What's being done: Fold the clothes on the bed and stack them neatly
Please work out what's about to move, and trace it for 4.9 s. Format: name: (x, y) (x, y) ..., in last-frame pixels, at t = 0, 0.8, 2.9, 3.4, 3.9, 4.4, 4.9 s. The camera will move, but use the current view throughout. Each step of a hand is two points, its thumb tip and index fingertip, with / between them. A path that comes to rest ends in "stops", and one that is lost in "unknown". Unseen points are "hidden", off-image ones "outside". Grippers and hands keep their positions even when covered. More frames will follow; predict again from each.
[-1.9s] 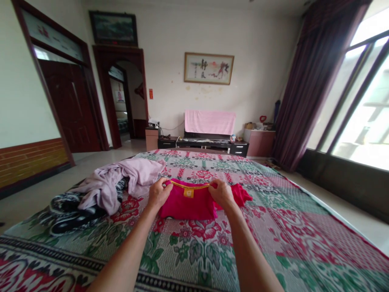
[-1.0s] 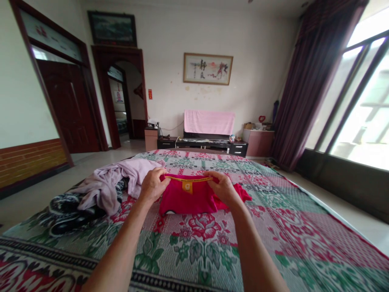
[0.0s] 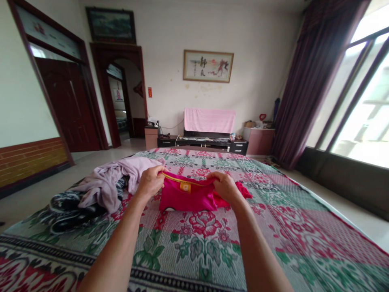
magenta shirt with yellow trim: (187, 195) (191, 185) hidden hidden (109, 173) stops
red printed T-shirt: (242, 191) (242, 191) (242, 191) (242, 191) (242, 191) (224, 195) (220, 196)
left hand: (161, 177)/(168, 174) (178, 176)/(182, 168) unknown
right hand: (216, 184)/(207, 181) (201, 175)/(197, 174) (178, 208)/(170, 199) (178, 209)/(171, 204) (198, 198)/(192, 190) (235, 191)/(241, 185) (223, 194)/(215, 190)

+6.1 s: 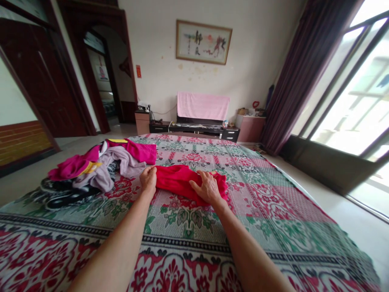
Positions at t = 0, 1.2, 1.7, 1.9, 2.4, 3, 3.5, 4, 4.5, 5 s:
red printed T-shirt: (184, 182) (188, 182) (187, 182) (188, 182) (197, 184) (204, 174) (206, 182) (202, 181) (196, 178) (193, 174)
left hand: (156, 167)/(156, 166) (143, 166)/(144, 165) (146, 166)/(146, 162) (139, 164)/(139, 160) (151, 162)/(150, 159) (159, 160)/(159, 159) (168, 189)/(170, 180) (172, 167)/(172, 169) (175, 168)/(177, 168) (160, 162)/(160, 161)
right hand: (193, 182)/(197, 173) (238, 173)/(236, 168) (216, 184)/(213, 182) (235, 172)/(232, 169) (213, 170)/(211, 167) (243, 159)/(240, 156) (247, 167)/(247, 162) (201, 174)/(199, 171) (207, 165)/(204, 164) (210, 157)/(209, 156)

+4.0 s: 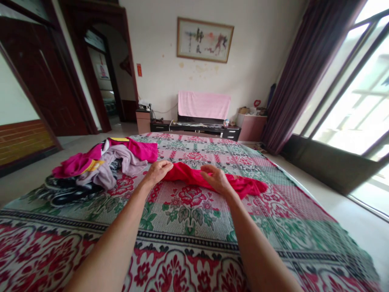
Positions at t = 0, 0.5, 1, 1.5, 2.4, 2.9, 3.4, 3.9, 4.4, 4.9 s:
red printed T-shirt: (204, 179) (198, 176) (195, 172) (194, 176) (192, 139) (185, 188) (178, 140) (182, 176) (166, 151) (125, 149)
left hand: (174, 165)/(174, 168) (177, 167)/(178, 166) (162, 160)/(161, 159) (166, 158)/(166, 162) (167, 103)/(170, 102) (188, 156)/(193, 155) (176, 92)/(178, 87) (178, 153)/(181, 153) (131, 116)/(130, 110) (103, 143)/(103, 144)
right hand: (202, 172)/(201, 169) (209, 164)/(205, 162) (211, 156)/(210, 155) (206, 176)/(207, 177) (235, 98)/(231, 96) (208, 138)/(201, 130) (219, 184)/(215, 182) (218, 184)/(213, 182) (217, 181)/(213, 179) (210, 183)/(205, 180)

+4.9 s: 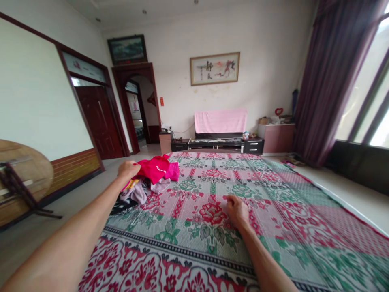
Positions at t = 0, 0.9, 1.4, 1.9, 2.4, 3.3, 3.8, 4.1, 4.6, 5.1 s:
red printed T-shirt: (153, 169) (138, 174) (136, 176) (136, 176) (136, 176) (136, 176) (136, 176) (136, 176) (139, 174) (141, 172)
left hand: (139, 166)/(139, 166) (122, 186)/(117, 187) (172, 193)/(176, 188) (192, 204)/(195, 203) (192, 203)/(195, 204) (192, 203)/(195, 203) (191, 204)/(194, 204) (190, 204)/(194, 202) (132, 179)/(117, 172) (133, 178)/(131, 177)

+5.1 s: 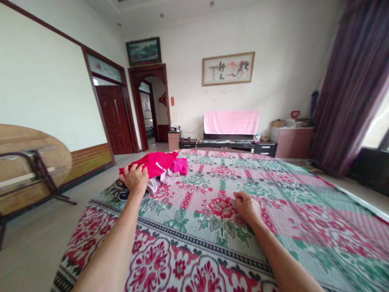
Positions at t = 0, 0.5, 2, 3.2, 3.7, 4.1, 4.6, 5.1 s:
red printed T-shirt: (152, 164) (179, 174) (233, 204) (226, 200) (227, 194) (226, 189) (219, 181) (218, 180)
left hand: (146, 167)/(143, 166) (206, 187)/(208, 188) (206, 204)/(206, 207) (190, 184)/(194, 177) (188, 180)/(191, 180) (192, 181)/(194, 181) (187, 168)/(190, 166) (188, 162)/(190, 158)
right hand: (239, 198)/(234, 196) (239, 197)/(233, 195) (281, 191)/(287, 187) (242, 224)/(237, 225) (257, 205)/(252, 205) (262, 203)/(257, 198) (262, 187)/(256, 179) (267, 177)/(264, 178)

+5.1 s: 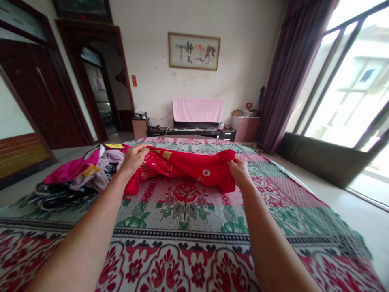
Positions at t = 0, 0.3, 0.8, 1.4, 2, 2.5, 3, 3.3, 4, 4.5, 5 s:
red printed T-shirt: (184, 166) (184, 173) (182, 180) (179, 174) (178, 164) (181, 159) (180, 173) (183, 176) (178, 177) (184, 177) (181, 178)
left hand: (147, 150)/(150, 145) (148, 156)/(150, 155) (149, 179)/(148, 174) (132, 163)/(137, 159) (116, 149)/(120, 141) (114, 148)/(117, 138) (129, 161)/(133, 155) (132, 166)/(140, 159) (132, 159)/(134, 157) (136, 169)/(137, 167) (131, 176)/(135, 172)
right hand: (225, 158)/(222, 159) (223, 168)/(220, 168) (219, 171)/(222, 171) (227, 173)/(223, 170) (234, 158)/(233, 154) (247, 136)/(250, 134) (234, 155)/(233, 152) (238, 168)/(236, 160) (229, 172)/(227, 171) (242, 170)/(241, 167) (229, 169)/(226, 164)

